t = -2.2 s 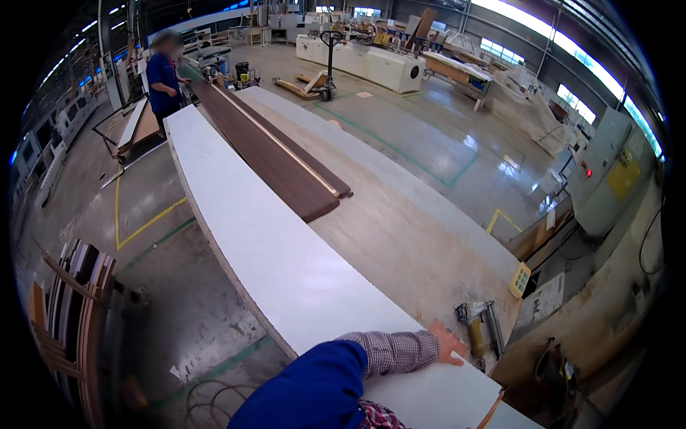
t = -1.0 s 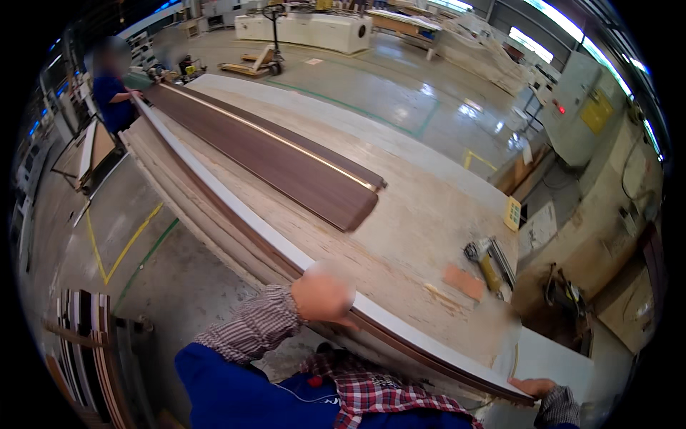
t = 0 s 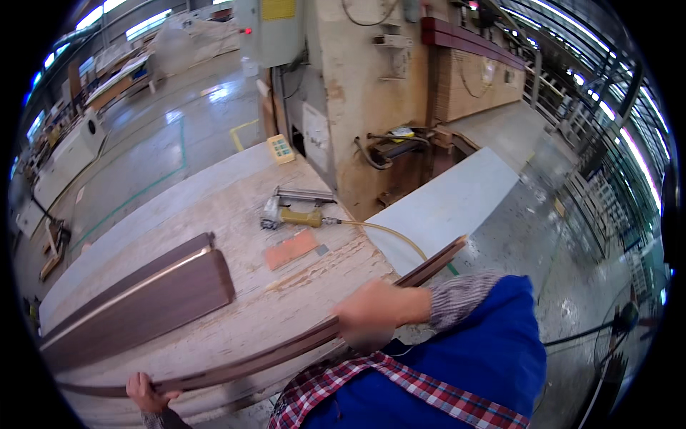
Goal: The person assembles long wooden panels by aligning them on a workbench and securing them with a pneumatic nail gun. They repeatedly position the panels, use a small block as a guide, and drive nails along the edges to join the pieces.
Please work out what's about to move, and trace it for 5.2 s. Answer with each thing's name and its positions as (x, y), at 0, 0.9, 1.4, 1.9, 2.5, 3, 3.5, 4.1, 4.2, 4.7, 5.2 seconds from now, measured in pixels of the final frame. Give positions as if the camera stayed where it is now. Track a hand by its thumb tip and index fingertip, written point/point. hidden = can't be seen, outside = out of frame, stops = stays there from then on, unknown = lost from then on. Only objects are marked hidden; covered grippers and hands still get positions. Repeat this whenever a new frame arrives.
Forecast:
long brown panel with white back: (220, 375) (200, 329) (191, 339) (252, 301) (243, 289) (206, 316) (262, 307) (285, 303) (310, 293) (337, 280) (429, 192)
left hand: (185, 387)/(151, 382) (319, 274)/(281, 262) (181, 335)/(151, 334) (192, 331)/(158, 328) (321, 264)/(276, 262) (199, 311)/(168, 314) (266, 303)/(228, 308) (340, 260)/(311, 253) (283, 284)/(254, 270) (147, 411)/(144, 407) (168, 320)/(165, 320)
right hand: (348, 334)/(352, 310) (322, 293)/(313, 253) (319, 285)/(328, 261) (414, 228)/(421, 208) (405, 230)/(389, 184) (305, 271)/(317, 243) (366, 240)/(370, 217) (355, 254)/(355, 232) (362, 251)/(370, 229) (422, 224)/(429, 198) (350, 264)/(358, 232)

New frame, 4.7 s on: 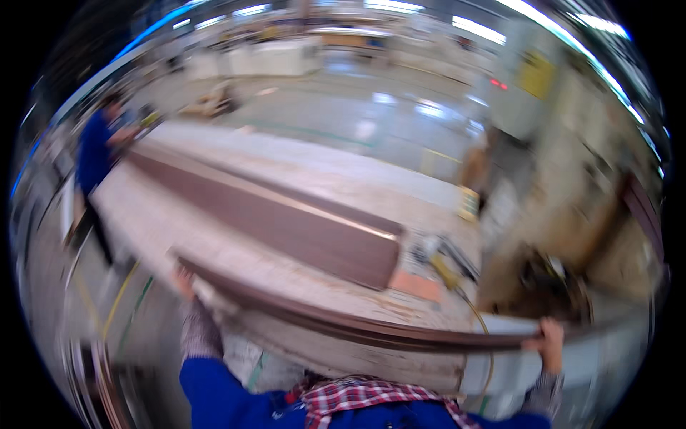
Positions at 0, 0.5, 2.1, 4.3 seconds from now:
long brown panel with white back: (450, 343) (554, 338) (563, 331) hidden
left hand: (192, 266)/(194, 262) (293, 245)/(288, 242) (445, 331)/(434, 334) (163, 417)/(168, 416)
right hand: (525, 357)/(547, 342) (460, 340)/(487, 322) (465, 370)/(476, 347) (42, 299)/(41, 295)

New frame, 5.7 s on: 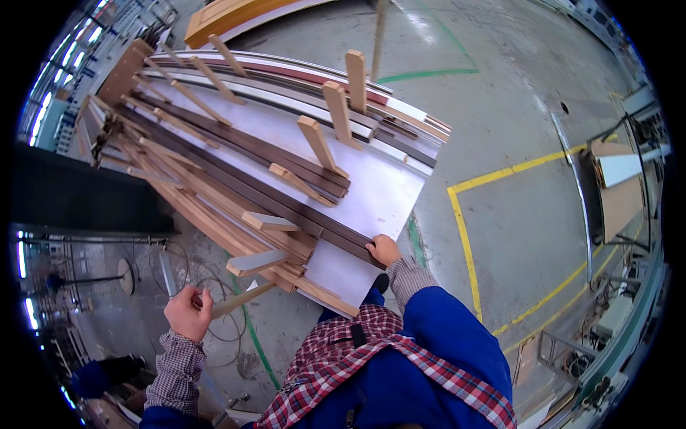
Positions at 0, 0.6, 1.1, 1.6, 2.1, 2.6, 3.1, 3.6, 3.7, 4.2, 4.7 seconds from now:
long brown panel with pale groove: (540, 405) (540, 405) (540, 405) (540, 405) (540, 405) (540, 405) (540, 405) (540, 405) (540, 405) (540, 405) outside
narrow dark brown strip: (225, 172) (218, 168) (214, 181) (328, 297) (391, 410) outside outside outside outside outside outside
left hand: (206, 292)/(199, 298) (199, 286)/(191, 292) (215, 274)/(209, 275) (183, 174)/(196, 174) (204, 288)/(231, 273) unknown
right hand: (369, 246)/(374, 243) (362, 245)/(375, 241) (427, 288)/(448, 276) (565, 388)/(578, 377) (517, 415)/(527, 411) outside outside outside outside outside outside

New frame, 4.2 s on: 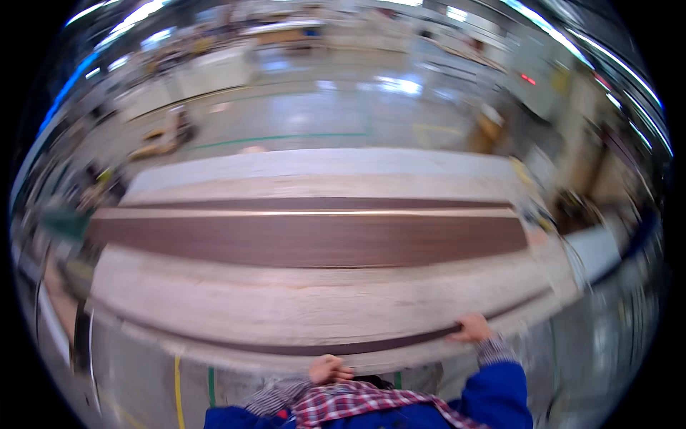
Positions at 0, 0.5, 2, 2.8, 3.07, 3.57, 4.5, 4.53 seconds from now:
long brown panel with pale groove: (316, 236) (366, 244) (466, 273) (512, 257) stops
narrow dark brown strip: (332, 349) (427, 344) (427, 344) (453, 278) (455, 263) (448, 251) (419, 254) (420, 253)
left hand: (339, 356)/(342, 362) (327, 214)/(319, 206) (371, 258)/(357, 244) (309, 334)/(289, 313) (328, 296)/(307, 280) (303, 279)/(295, 260) (332, 276)/(320, 264) (332, 275)/(321, 263)
right hand: (450, 342)/(462, 329) (402, 277)/(393, 289) (438, 336)/(446, 334) (484, 286)/(492, 261) (486, 260)/(493, 239) (477, 258)/(485, 240) stops

